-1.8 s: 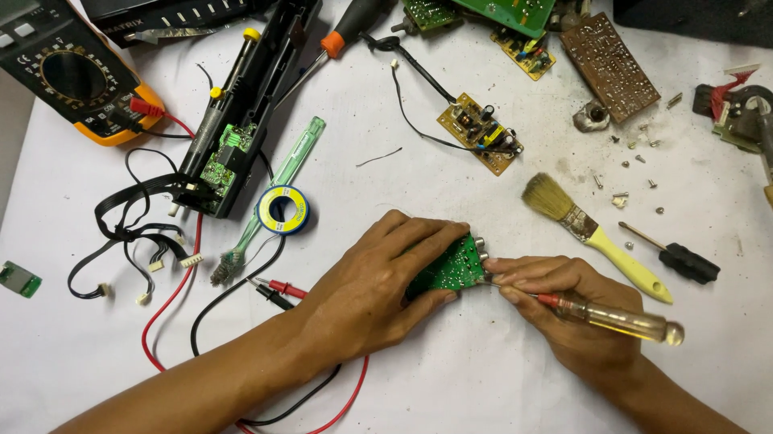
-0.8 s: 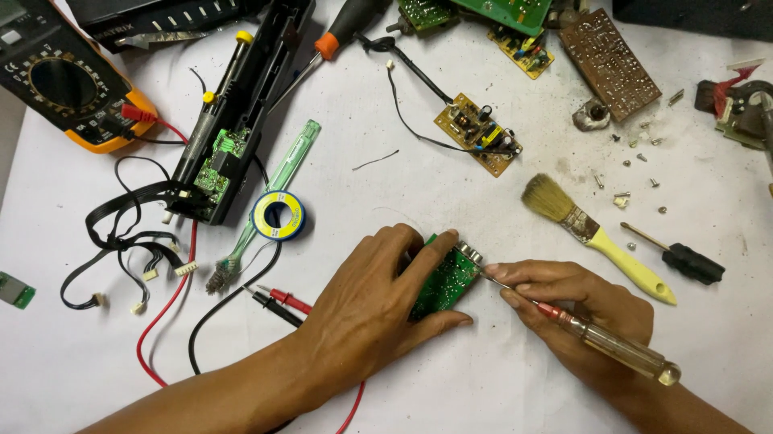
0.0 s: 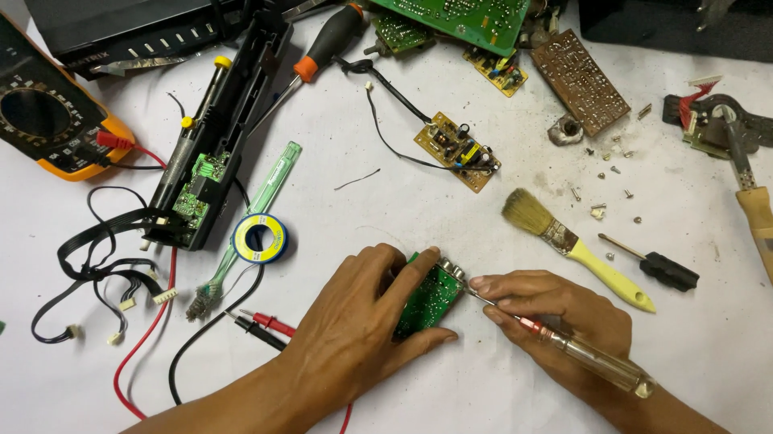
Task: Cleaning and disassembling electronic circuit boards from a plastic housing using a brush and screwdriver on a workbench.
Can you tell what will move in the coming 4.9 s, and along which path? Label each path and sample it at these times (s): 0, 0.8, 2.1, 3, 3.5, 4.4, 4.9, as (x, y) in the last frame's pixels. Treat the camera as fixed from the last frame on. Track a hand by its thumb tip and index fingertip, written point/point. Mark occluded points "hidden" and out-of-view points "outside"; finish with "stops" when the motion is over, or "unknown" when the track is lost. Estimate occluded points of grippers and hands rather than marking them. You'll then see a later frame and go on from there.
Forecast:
small green circuit board with metal jacks: (426, 297) (454, 297) (457, 297) (452, 293) stops
clear-handled screwdriver with red collar: (563, 342) (593, 296) (590, 307) (580, 283) (577, 280) (584, 296) (580, 295)
left hand: (457, 335)/(437, 254) (437, 331)/(445, 256) (445, 339)/(447, 260) (434, 331)/(446, 253) stops
right hand: (489, 319)/(500, 313) (528, 274)/(535, 267) (515, 294)/(524, 282) (513, 285)/(512, 271) (510, 284)/(509, 271) (510, 289)/(511, 275) (507, 292)/(506, 275)

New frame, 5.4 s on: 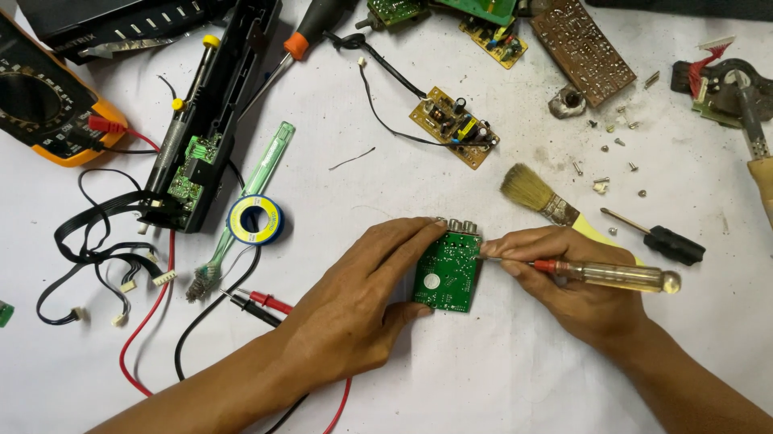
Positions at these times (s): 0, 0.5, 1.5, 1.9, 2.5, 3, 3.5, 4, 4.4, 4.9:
clear-handled screwdriver with red collar: (580, 271) (572, 282) (570, 282) (568, 286) (584, 274) (579, 279) (577, 284) (579, 282) (577, 277) (590, 273)
right hand: (506, 270)/(506, 251) (501, 278)/(499, 262) (501, 276)/(498, 264) (498, 280)/(495, 268) (511, 264)/(517, 259) (501, 269)/(506, 259) (503, 275)/(505, 263) (502, 274)/(508, 264) (502, 270)/(504, 260) (512, 265)/(521, 260)

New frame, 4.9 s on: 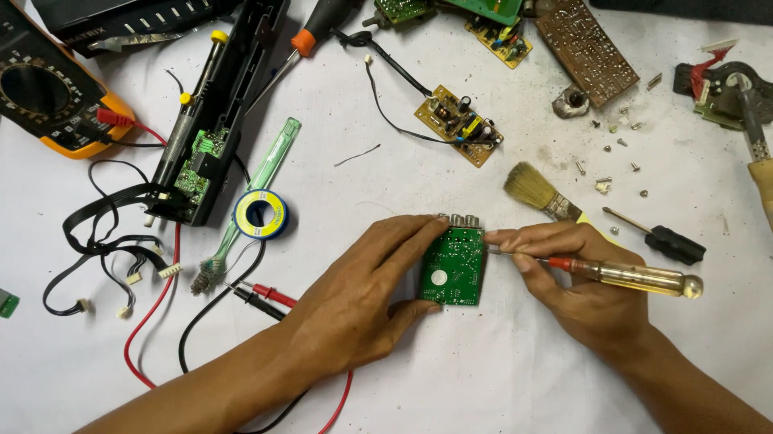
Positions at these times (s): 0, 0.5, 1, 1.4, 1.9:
clear-handled screwdriver with red collar: (593, 270) (573, 271) (572, 272) (568, 278) (566, 280)
left hand: (439, 305)/(444, 224) (455, 319)/(447, 226) stops
right hand: (516, 262)/(525, 257) (496, 261)/(501, 249) (499, 260)/(504, 248) (494, 260)/(500, 250) (490, 264)/(497, 252)

